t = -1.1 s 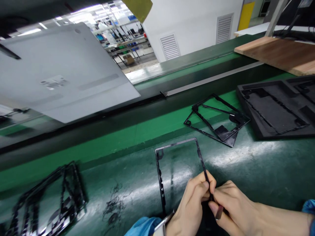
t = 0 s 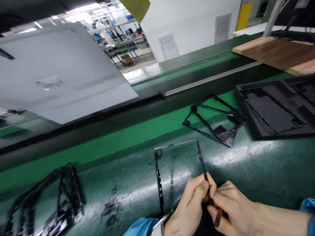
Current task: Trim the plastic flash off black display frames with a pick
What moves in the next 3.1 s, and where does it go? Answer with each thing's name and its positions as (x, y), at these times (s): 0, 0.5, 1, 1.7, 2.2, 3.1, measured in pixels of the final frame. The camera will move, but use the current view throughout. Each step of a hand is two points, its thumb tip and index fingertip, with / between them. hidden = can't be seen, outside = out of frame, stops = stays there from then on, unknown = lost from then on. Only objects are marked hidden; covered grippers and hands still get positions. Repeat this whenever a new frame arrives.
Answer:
left hand: (206, 178)/(207, 200) (210, 186)/(207, 201) (207, 182)/(207, 203) stops

